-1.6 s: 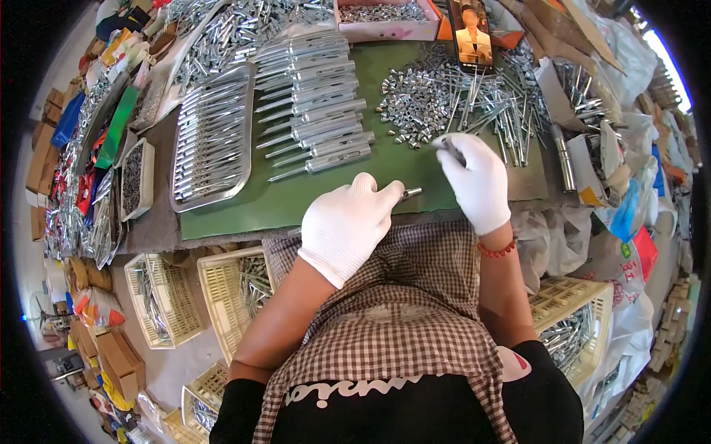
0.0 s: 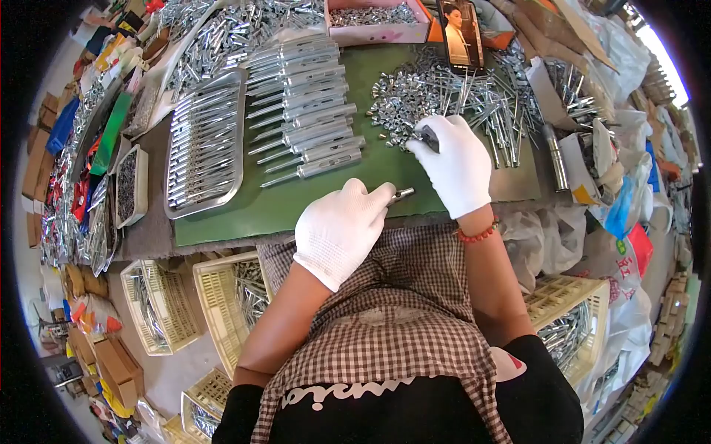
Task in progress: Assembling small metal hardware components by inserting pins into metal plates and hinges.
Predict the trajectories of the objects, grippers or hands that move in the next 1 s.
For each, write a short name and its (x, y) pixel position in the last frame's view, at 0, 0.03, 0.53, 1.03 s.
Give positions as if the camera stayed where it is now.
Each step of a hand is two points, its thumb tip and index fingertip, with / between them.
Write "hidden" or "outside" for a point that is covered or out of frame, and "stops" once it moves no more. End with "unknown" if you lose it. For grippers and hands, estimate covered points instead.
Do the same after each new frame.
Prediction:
small metal cap: hidden hidden (408, 152) (401, 189)
right hand: (417, 146)/(422, 138) (415, 146)/(420, 137) (414, 161)/(420, 150) (409, 195)/(409, 189)

